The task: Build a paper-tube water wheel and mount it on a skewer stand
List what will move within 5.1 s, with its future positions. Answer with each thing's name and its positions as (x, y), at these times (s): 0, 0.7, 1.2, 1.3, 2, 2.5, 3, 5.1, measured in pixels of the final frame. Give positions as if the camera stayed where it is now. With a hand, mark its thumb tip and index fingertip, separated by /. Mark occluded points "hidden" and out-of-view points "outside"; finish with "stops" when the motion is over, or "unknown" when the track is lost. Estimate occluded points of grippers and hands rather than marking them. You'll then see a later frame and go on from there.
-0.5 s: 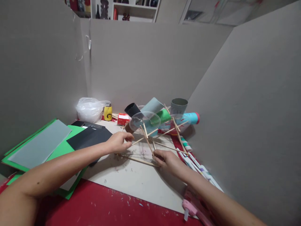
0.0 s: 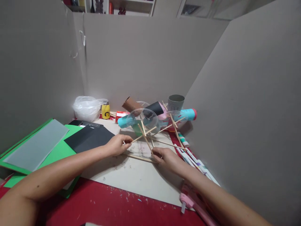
pink hot glue gun: (192, 202) (192, 202) (192, 202) (192, 202) (192, 202) (192, 202) (192, 202) (187, 171)
left hand: (129, 145)/(133, 146) (129, 145)/(132, 146) (128, 146)/(132, 147) (128, 146)/(132, 147) (150, 146)/(149, 147) (152, 148)/(152, 150) stops
right hand: (153, 155)/(156, 160) (159, 156)/(158, 159) (160, 156)/(158, 158) (160, 157)/(158, 159) (164, 162)/(164, 166) (161, 163)/(161, 168) (162, 164)/(161, 169) (187, 178)/(189, 188)

